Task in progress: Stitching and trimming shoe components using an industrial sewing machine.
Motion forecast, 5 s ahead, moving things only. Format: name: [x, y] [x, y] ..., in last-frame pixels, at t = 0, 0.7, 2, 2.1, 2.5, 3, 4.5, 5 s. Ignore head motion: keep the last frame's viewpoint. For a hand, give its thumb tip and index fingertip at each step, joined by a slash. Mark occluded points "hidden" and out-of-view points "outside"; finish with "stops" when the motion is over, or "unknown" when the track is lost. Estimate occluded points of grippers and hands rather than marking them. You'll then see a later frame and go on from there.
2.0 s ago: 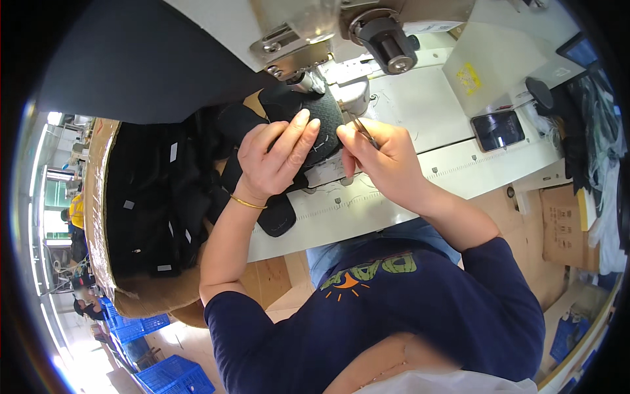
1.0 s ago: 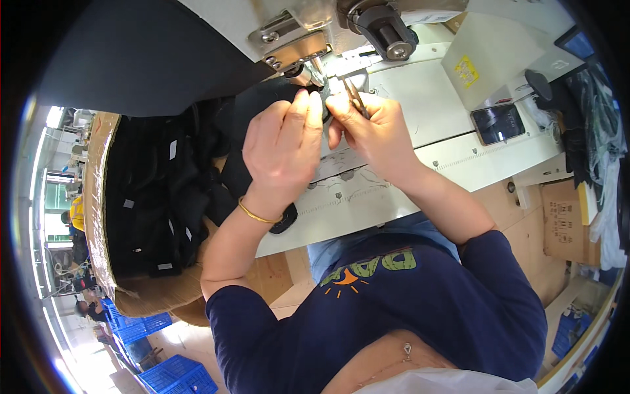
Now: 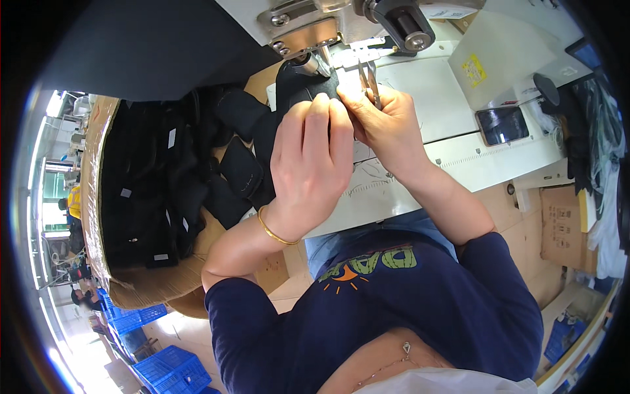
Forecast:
metal thread snips: [371, 85] [377, 89] [357, 141] [352, 142] [355, 144] [408, 58] [373, 119] [361, 92]
black shoe tongue: [305, 94] [312, 88] [329, 168] [332, 170] [341, 175] [396, 49] hidden hidden
black shoe tongue: [266, 136] [266, 136] [266, 136] [266, 136] [266, 136] [280, 131] [310, 105] [306, 94]
left hand: [327, 124]/[332, 105] [319, 111]/[319, 89] [305, 142]/[317, 135] [310, 145]/[321, 138] [332, 155]/[339, 152] [289, 154]/[284, 124] [321, 135]/[316, 109] [305, 103]/[314, 87]
right hand: [342, 90]/[347, 122] [354, 94]/[343, 113] [356, 141]/[350, 157] [351, 141]/[346, 155] [351, 156]/[349, 167] [401, 64]/[408, 74] [343, 114]/[358, 146] [337, 94]/[339, 125]

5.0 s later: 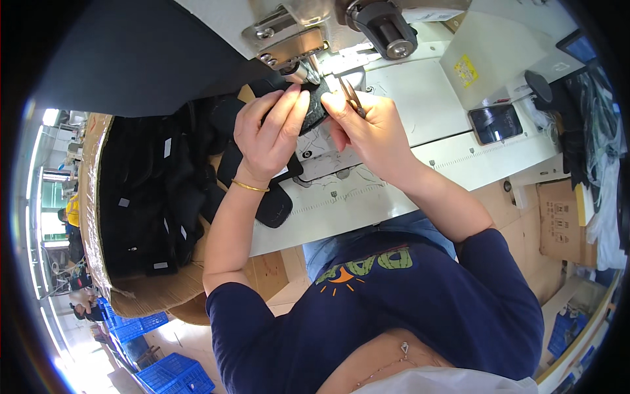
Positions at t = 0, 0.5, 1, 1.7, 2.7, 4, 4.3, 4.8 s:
metal thread snips: [351, 98] [353, 96] [358, 94] [363, 90] [350, 144] [367, 136] [357, 140] [424, 35]
black shoe tongue: [295, 103] [275, 101] [297, 101] [290, 98] [298, 173] [322, 171] [322, 173] [390, 46]
left hand: [297, 110]/[305, 94] [298, 116]/[306, 92] [296, 126]/[293, 99] [319, 120]/[319, 102] [288, 154]/[288, 147] [301, 156]/[311, 143] [306, 158]/[317, 147] [271, 161]/[270, 133]
right hand: [327, 101]/[331, 132] [327, 99]/[321, 124] [326, 99]/[318, 118] [334, 95]/[339, 126] [336, 150]/[345, 139] [359, 127]/[352, 146] [354, 137]/[350, 152] [407, 48]/[431, 65]

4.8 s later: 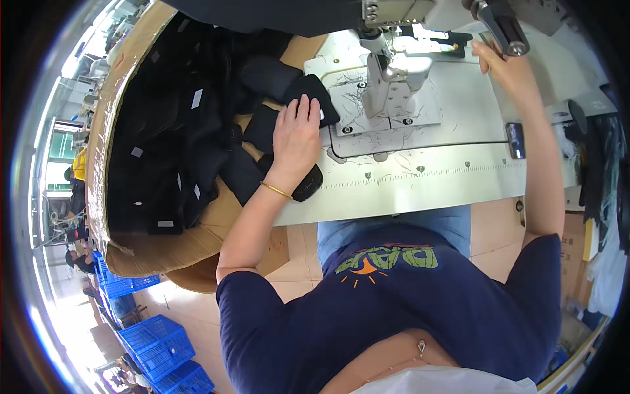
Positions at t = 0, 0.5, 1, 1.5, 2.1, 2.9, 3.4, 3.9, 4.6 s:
metal thread snips: [484, 41] [423, 129] [418, 96] [423, 111] [404, 84] [416, 78] [433, 78] [426, 77] [402, 121]
black shoe tongue: [313, 102] [367, 104] [354, 91] [365, 83] [356, 69] [351, 61] [369, 85] [363, 63] [334, 96]
left hand: [307, 130]/[312, 101] [358, 68]/[363, 66] [333, 33]/[341, 38] [359, 94]/[367, 92] [351, 71]/[362, 62] [364, 88]/[373, 59] [370, 116]/[384, 101] [368, 90]/[379, 69] [330, 95]/[330, 76]
right hand: [467, 49]/[484, 70] [395, 124]/[400, 126] [397, 92]/[392, 122] [400, 103]/[392, 132] [385, 80]/[372, 105] [393, 74]/[381, 97] [405, 73]/[399, 105] [399, 72]/[393, 101] [408, 113]/[397, 119]

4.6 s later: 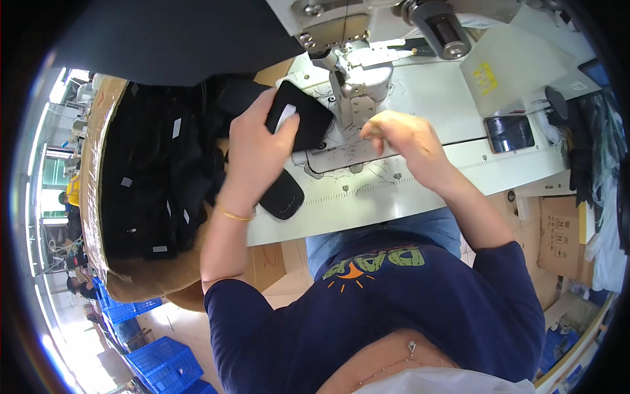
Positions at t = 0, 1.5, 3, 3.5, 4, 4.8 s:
metal thread snips: [368, 134] [367, 137] [391, 111] [389, 131] [378, 100] [382, 90]
black shoe tongue: [300, 116] [340, 160] hidden hidden hidden hidden
black shoe tongue: [241, 98] [241, 98] [325, 111] [325, 105] [318, 92] [295, 88]
left hand: [295, 117]/[293, 97] [328, 139]/[335, 138] [312, 68]/[320, 58] [309, 114]/[313, 96] [312, 99]/[328, 81] [330, 105]/[336, 79]
right hand: [373, 126]/[364, 133] [360, 141]/[353, 147] [358, 113]/[364, 130] [359, 126]/[361, 152] [352, 101]/[346, 127] [354, 91]/[347, 116]

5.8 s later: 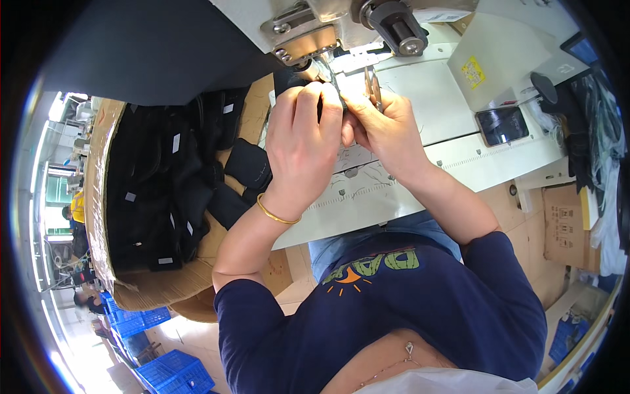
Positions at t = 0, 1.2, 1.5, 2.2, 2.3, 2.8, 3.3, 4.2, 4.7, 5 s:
metal thread snips: [373, 89] [336, 146] [341, 210] [347, 153] [347, 146] hidden hidden [373, 122] [367, 128] [376, 128]
black shoe tongue: [305, 89] [320, 177] [319, 171] [328, 172] [333, 176] hidden hidden hidden hidden hidden
black shoe tongue: [248, 164] [248, 164] [248, 164] [248, 164] [248, 164] [253, 156] [250, 146] [311, 126] [308, 120] [313, 110]
left hand: [330, 114]/[329, 94] [306, 145]/[314, 140] [304, 140]/[316, 133] [313, 152]/[325, 146] [323, 156]/[331, 155] [272, 168]/[246, 146] [270, 161]/[257, 141] [312, 97]/[317, 84] [277, 70]/[286, 60] [273, 118]/[272, 100]
right hand: [347, 94]/[347, 126] [334, 154]/[347, 138] [341, 201]/[343, 177] [350, 139]/[349, 153] [343, 161]/[342, 168] [405, 51]/[403, 45] [375, 25]/[373, 20] [349, 128]/[356, 137] [342, 118]/[357, 130] [348, 122]/[364, 156]

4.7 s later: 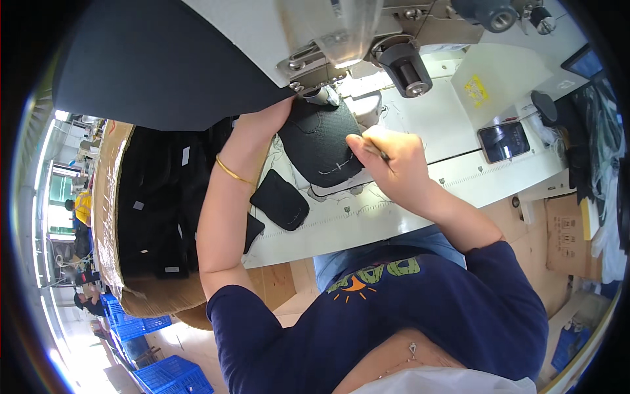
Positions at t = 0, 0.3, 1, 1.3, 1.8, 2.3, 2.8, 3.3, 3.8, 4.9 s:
metal thread snips: [375, 150] [384, 150] [368, 123] [363, 119] [375, 118] [376, 116] [382, 115] [389, 120] [370, 161] hidden
black shoe tongue: [320, 141] [329, 136] [326, 121] [320, 116] [310, 121] [326, 125] [317, 121] [329, 122] [307, 165] [331, 193]
left hand: [289, 87]/[299, 78] [287, 137]/[286, 120] [320, 120]/[326, 118] [313, 119]/[324, 108] [346, 133]/[334, 117] [317, 158]/[318, 133] [344, 144]/[343, 123] [341, 136]/[339, 118] [297, 151]/[293, 133] [313, 172]/[325, 158]
right hand: [352, 140]/[366, 151] [358, 144]/[372, 176] [345, 122]/[353, 151] [342, 121]/[341, 145] [348, 122]/[343, 141] [348, 119]/[345, 142] [354, 117]/[354, 143] [363, 121]/[351, 140] [368, 161]/[367, 167] [362, 154]/[352, 170]

